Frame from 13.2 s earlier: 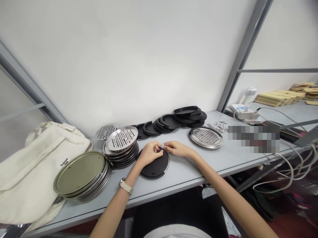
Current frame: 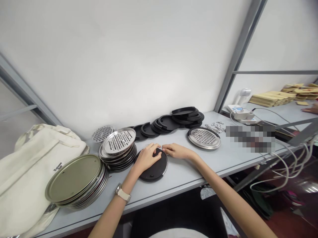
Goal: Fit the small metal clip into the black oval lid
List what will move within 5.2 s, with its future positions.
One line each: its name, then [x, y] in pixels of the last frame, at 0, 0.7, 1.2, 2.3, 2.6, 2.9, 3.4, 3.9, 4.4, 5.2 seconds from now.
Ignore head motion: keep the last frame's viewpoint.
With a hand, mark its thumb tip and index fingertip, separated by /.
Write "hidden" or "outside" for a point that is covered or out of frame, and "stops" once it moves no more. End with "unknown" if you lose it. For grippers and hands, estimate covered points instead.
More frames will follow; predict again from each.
right hand: [163, 150]/[163, 155] [164, 150]/[170, 153] [163, 150]/[168, 155] [165, 151]/[169, 154] [165, 152]/[169, 154] [163, 150]/[164, 155] [163, 149]/[164, 154] [163, 149]/[167, 154] [163, 149]/[165, 155] [162, 149]/[162, 154]

